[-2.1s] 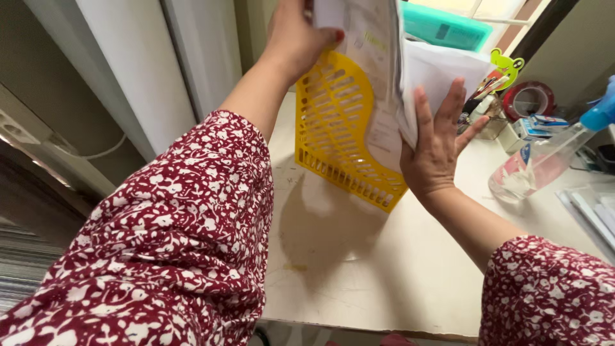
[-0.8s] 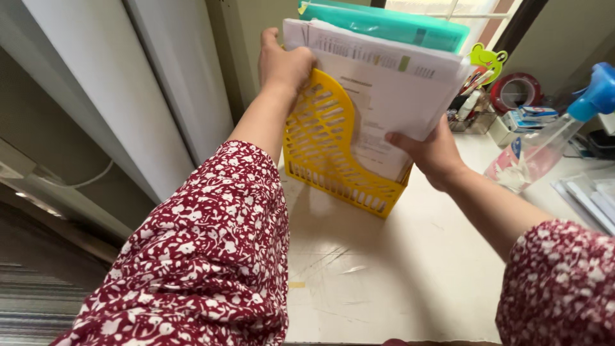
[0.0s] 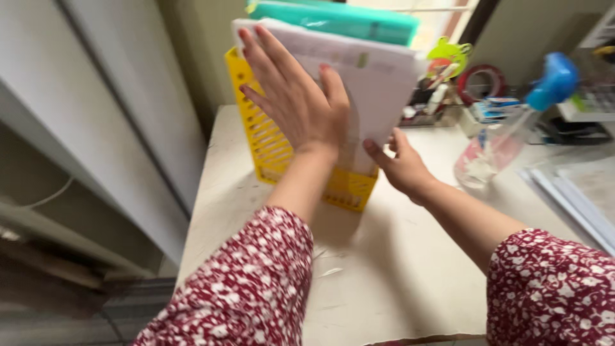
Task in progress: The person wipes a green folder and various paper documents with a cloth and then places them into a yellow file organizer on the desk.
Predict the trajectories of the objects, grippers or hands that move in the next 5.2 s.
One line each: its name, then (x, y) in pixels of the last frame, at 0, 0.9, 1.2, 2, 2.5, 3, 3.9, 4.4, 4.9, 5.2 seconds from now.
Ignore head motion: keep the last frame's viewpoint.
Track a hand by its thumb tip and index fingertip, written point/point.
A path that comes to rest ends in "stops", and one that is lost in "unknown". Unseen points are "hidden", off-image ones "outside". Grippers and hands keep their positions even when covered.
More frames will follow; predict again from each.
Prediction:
sleeved white papers with green mark: (365, 91) (396, 136) stops
printed forms in clear sleeve: (586, 197) (586, 197) outside outside outside outside outside outside outside outside
small grey cloth: hidden (606, 284) outside outside outside outside outside outside (607, 178) outside
left hand: (324, 71)/(255, 32) (611, 191)/(601, 185) (604, 215)/(579, 215) outside/(576, 204) outside/(578, 201) (612, 219)/(579, 207) (605, 207)/(578, 186) outside/(593, 186) outside/(605, 191) outside/(609, 191)
right hand: (369, 142)/(379, 131) outside/(608, 233) outside outside outside outside outside outside outside/(594, 171) outside/(606, 170)

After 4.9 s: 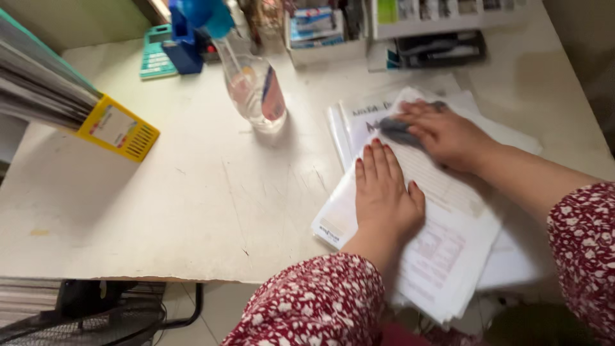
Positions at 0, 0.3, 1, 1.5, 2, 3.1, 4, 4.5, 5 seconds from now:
printed forms in clear sleeve: (432, 202) (431, 201) (427, 198) (428, 202) (412, 200) (418, 180) (410, 193) (407, 192) (412, 186)
small grey cloth: (402, 127) (396, 122) (381, 125) (465, 88) (465, 126) (373, 159) (374, 202) (436, 240) (444, 204)
left hand: (411, 183)/(381, 145) (414, 186)/(384, 145) (415, 184)/(385, 149) (418, 184)/(385, 148) (401, 170)/(379, 148) (414, 110)/(401, 109) (397, 173)/(396, 108) (398, 173)/(395, 109) (404, 170)/(395, 105)
right hand: (414, 132)/(396, 116) (410, 135)/(388, 117) (402, 139)/(375, 127) (476, 106)/(461, 88) (468, 106)/(462, 88) (353, 174)/(353, 173) (371, 231)/(370, 199) (443, 265)/(433, 232) (447, 227)/(448, 199)

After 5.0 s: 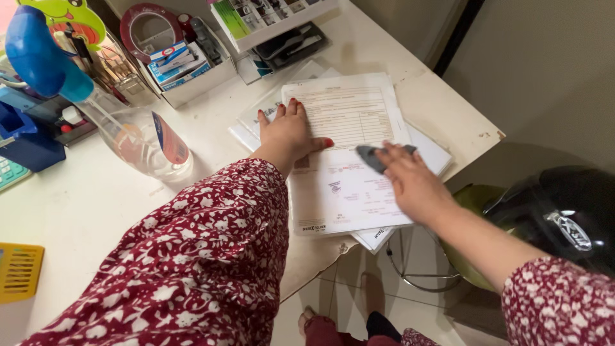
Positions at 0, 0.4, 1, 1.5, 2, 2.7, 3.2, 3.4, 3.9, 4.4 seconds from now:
printed forms in clear sleeve: (348, 154) (356, 155) (349, 98) (370, 138) (377, 133) (364, 138) (365, 132) (372, 123) (367, 132) (378, 125)
small grey cloth: (377, 157) (466, 137) (476, 98) (519, 89) (355, 157) (295, 151) (309, 172) (284, 146) (391, 77) (343, 139)
left hand: (334, 146)/(298, 100) (323, 171)/(285, 162) (314, 139)/(306, 118) (361, 195)/(364, 176) (342, 175)/(304, 159) (360, 189)/(362, 174) (358, 185)/(361, 176) (364, 181)/(366, 170) (360, 185)/(367, 167) (330, 163)/(322, 139)
right hand: (389, 172)/(377, 152) (473, 138)/(472, 123) (483, 91)/(479, 79) (529, 81)/(527, 67) (378, 174)/(350, 159) (316, 139)/(288, 147) (327, 167)/(306, 174) (296, 152)/(278, 148) (390, 71)/(387, 65) (351, 151)/(337, 136)

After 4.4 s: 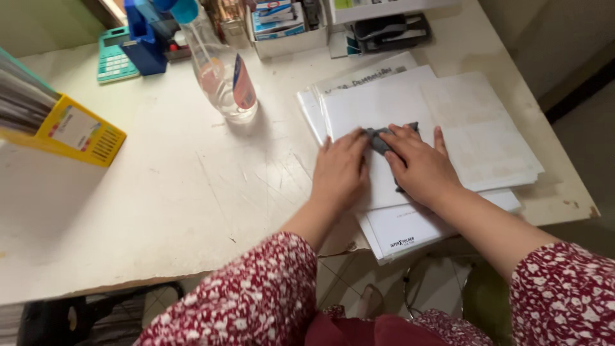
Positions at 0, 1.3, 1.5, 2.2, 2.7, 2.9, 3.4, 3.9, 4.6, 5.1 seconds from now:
yellow plastic file organizer: (63, 133) (63, 133) (63, 133) (63, 133) (63, 133) (63, 133) (63, 133) (63, 133) (63, 133) (38, 118)
printed forms in clear sleeve: (428, 139) (425, 141) (425, 142) (419, 145) (410, 136) (413, 120) (268, 40) (62, 116) outside outside
small grey cloth: (386, 140) (394, 159) (446, 136) (562, 153) (594, 162) (563, 151) (441, 166) stops
left hand: (364, 159)/(365, 133) (389, 173)/(370, 119) (391, 174)/(370, 120) (463, 214)/(448, 166) (469, 175)/(472, 152) (449, 135)/(457, 112) (66, 123)/(47, 63) outside outside outside
right hand: (390, 155)/(383, 135) (394, 172)/(384, 152) (456, 153)/(448, 130) (584, 161)/(587, 145) outside (587, 160)/(612, 133) (355, 110)/(365, 58) (45, 185)/(62, 173) outside outside

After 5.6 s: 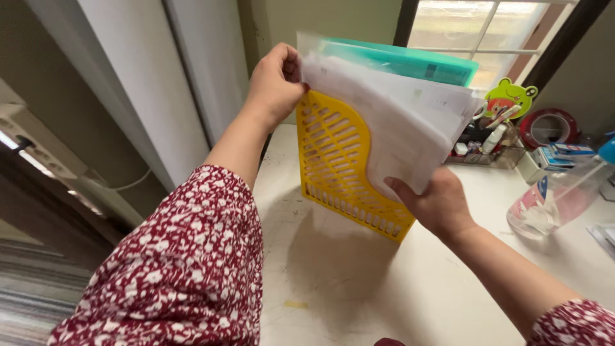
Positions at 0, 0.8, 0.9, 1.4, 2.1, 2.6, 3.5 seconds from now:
yellow plastic file organizer: (344, 171) (355, 174) (352, 170) (315, 180) stops
printed forms in clear sleeve: (384, 130) (400, 132) (397, 130) (349, 121) stops
left hand: (307, 85)/(302, 67) (329, 84)/(316, 66) (326, 84)/(303, 64) (482, 132)/(525, 68) outside outside outside
right hand: (394, 180)/(401, 168) (426, 148)/(449, 128) (426, 150)/(449, 128) (485, 191)/(503, 155) outside outside outside

